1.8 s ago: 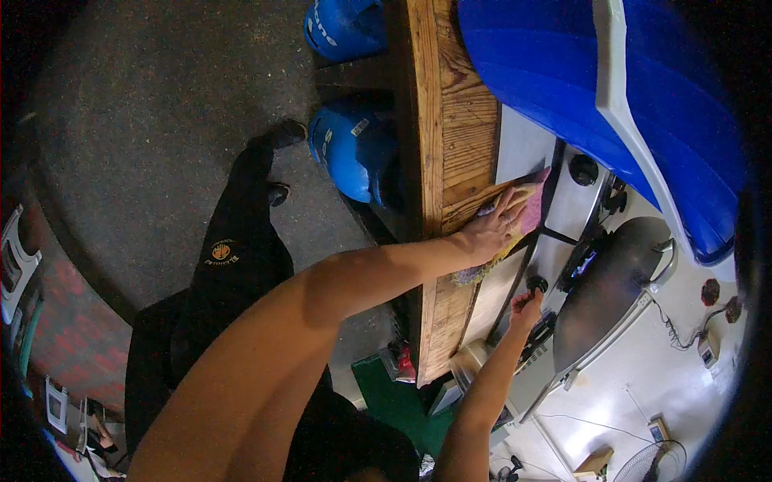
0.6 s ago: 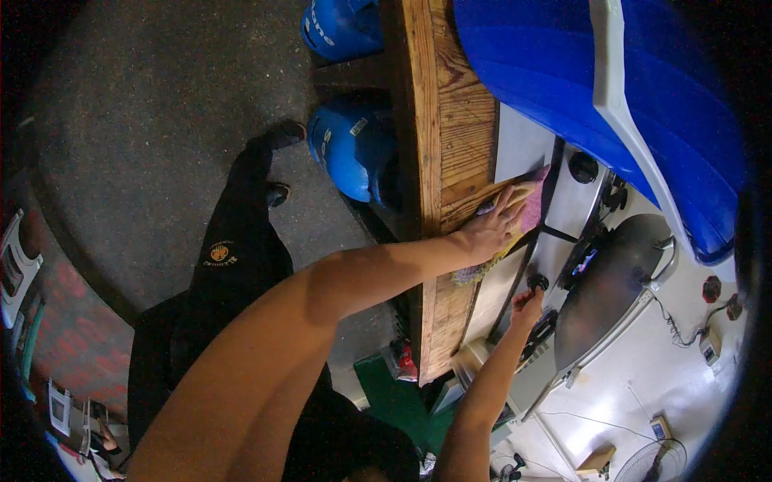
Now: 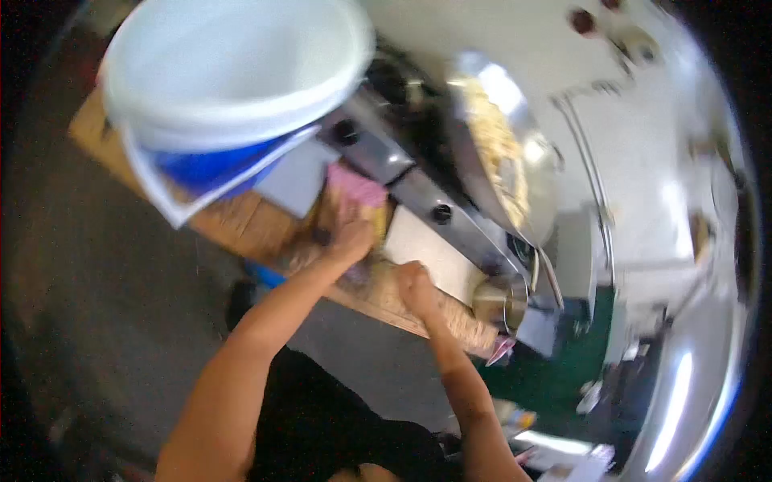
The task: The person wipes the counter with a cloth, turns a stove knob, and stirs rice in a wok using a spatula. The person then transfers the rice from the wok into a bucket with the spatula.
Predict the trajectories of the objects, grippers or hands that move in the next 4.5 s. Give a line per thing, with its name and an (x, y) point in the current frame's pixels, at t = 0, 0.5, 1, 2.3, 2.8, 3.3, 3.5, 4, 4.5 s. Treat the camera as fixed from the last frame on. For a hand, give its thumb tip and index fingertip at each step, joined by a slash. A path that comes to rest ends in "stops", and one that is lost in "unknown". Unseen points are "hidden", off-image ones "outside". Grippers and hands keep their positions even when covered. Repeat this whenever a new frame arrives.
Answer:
metal spatula: (539, 251) (539, 251) (539, 251) (525, 162) (553, 178) (546, 217) (532, 205) (543, 170) (574, 192)
large steel wok of rice: (501, 151) (501, 151) (501, 151) (513, 149) (515, 150) (519, 151) (520, 150) (522, 151) (527, 151)
left hand: (367, 233)/(371, 217) (371, 246)/(385, 227) (369, 242)/(374, 232) (476, 76)/(462, 74) (473, 75)/(469, 80) (466, 66)/(466, 74) stops
right hand: (400, 278)/(397, 267) (365, 300)/(372, 283) (486, 307)/(494, 295) (530, 179)/(531, 170) (570, 240)/(575, 216) (559, 244)/(558, 239) (537, 218)/(533, 211) (548, 213)/(554, 192) (589, 259)/(593, 230)

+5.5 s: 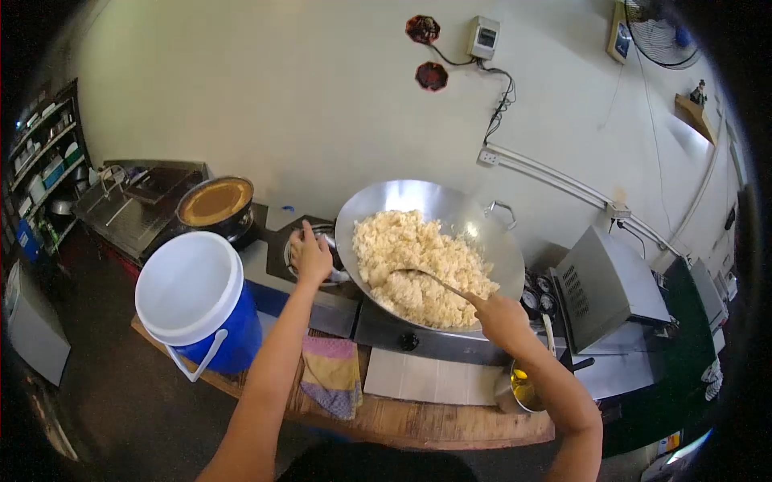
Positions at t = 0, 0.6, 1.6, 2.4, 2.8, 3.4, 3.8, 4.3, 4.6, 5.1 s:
metal spatula: (444, 284) (518, 247) (449, 225) (447, 242) (420, 238) (420, 259) (415, 283) (447, 258) (453, 254) (443, 240)
left hand: (318, 236)/(306, 225) (394, 280)/(391, 276) (324, 250)/(314, 237) (329, 243)/(326, 242) (330, 247)/(326, 245) (328, 244)/(322, 243) (328, 243)/(323, 241) (318, 240)/(325, 240) stops
right hand: (488, 312)/(473, 296) (543, 272)/(538, 259) (487, 246)/(472, 228) (485, 248)/(477, 244) (445, 242)/(448, 244) (462, 267)/(463, 268) (460, 311)/(448, 291) (469, 281)/(464, 267) (473, 266)/(471, 265) (455, 246)/(460, 246)

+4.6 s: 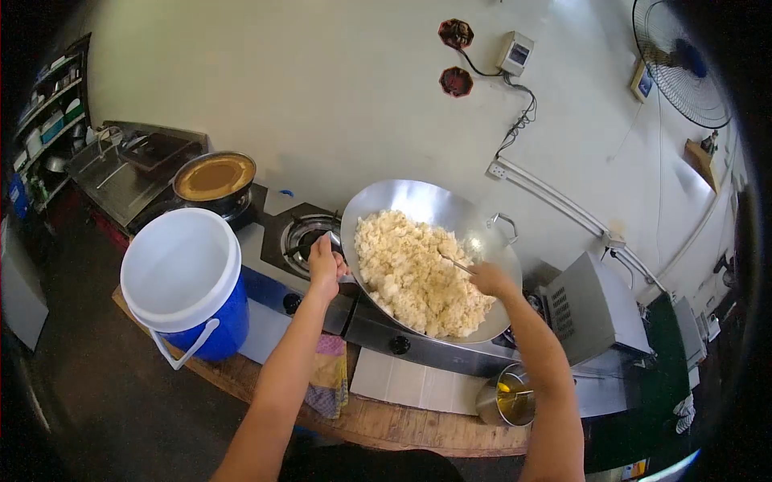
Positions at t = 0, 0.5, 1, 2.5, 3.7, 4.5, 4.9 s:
metal spatula: (457, 264) (448, 248) (464, 244) (454, 245) (433, 252) (421, 246) (430, 264)
right hand: (476, 279)/(473, 278) (459, 256)/(464, 257) (482, 258)/(482, 254) (475, 270)/(469, 262) (435, 279)/(438, 269) (447, 265)/(445, 257) (459, 286)/(455, 276)

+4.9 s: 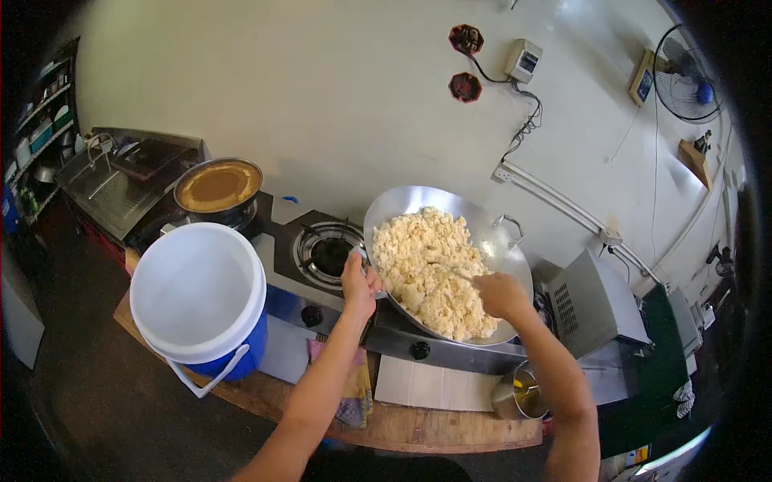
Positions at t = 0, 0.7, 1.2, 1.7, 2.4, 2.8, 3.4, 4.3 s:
metal spatula: (458, 274) (482, 275) (447, 291) (482, 272) (472, 284) (453, 297) (517, 294) (463, 283)
left hand: (357, 253)/(366, 255) (356, 257)/(368, 259) (357, 258)/(368, 261) (356, 258)/(368, 262) (358, 257)/(369, 262) (355, 259)/(364, 285) (354, 262)/(365, 268) (358, 265)/(368, 272)
right hand: (487, 294)/(482, 284) (519, 300)/(513, 292) (455, 312)/(456, 308) (520, 294)/(518, 285) (512, 308)/(506, 295) (478, 320)/(473, 307) (554, 331)/(546, 314) (485, 315)/(480, 299)

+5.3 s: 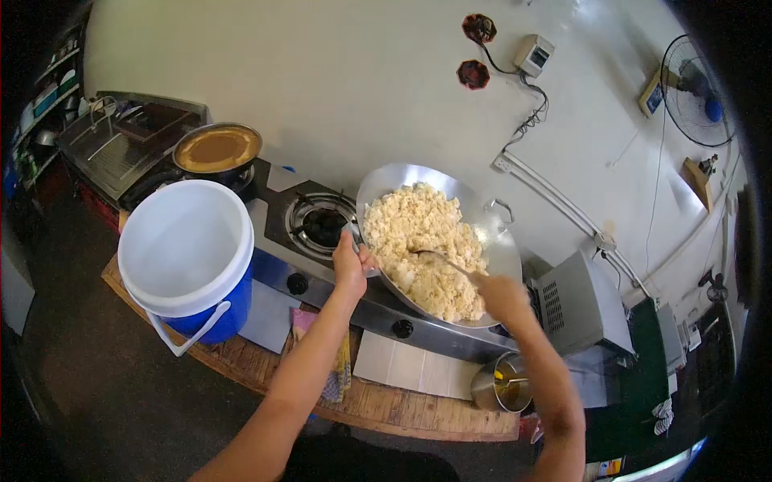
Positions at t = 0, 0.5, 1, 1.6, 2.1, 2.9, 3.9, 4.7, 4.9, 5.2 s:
metal spatula: (454, 265) (466, 262) (444, 290) (460, 292) (522, 251) (492, 247) (427, 259) (424, 268) (474, 250) (428, 257)
right hand: (486, 290)/(478, 278) (508, 297)/(502, 277) (491, 325)/(486, 307) (512, 322)/(504, 298) (550, 216)/(537, 239) (516, 221)/(510, 236) (422, 221)/(425, 249) (421, 234)/(417, 239) (469, 215)/(471, 239) (433, 229)/(438, 245)

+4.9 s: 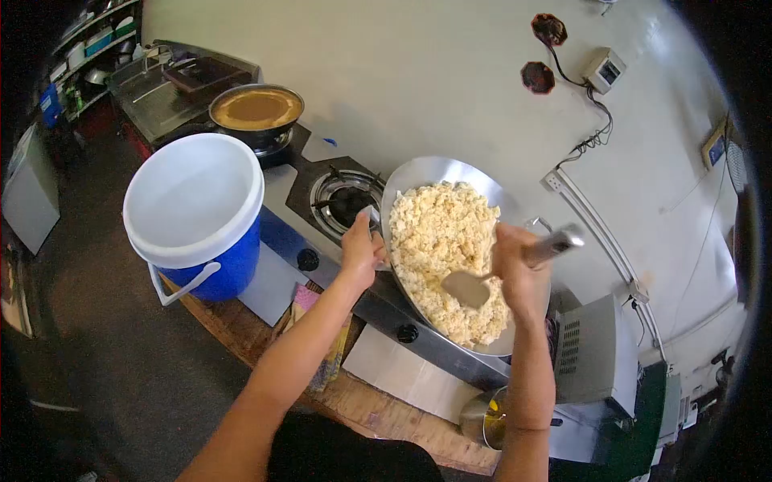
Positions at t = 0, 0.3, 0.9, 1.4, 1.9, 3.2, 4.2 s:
metal spatula: (495, 272) (443, 266) (544, 306) (576, 286) (541, 277) (540, 186) (539, 203)
large steel wok of rice: (464, 255) (468, 260) (472, 258) (474, 258) (471, 258) (472, 249) (477, 240)
right hand: (499, 227)/(495, 257) (457, 234)/(459, 254) (565, 286)/(557, 312) (593, 278)/(587, 297) (558, 259)/(553, 278) (557, 164)/(555, 176) (546, 189)/(543, 200)

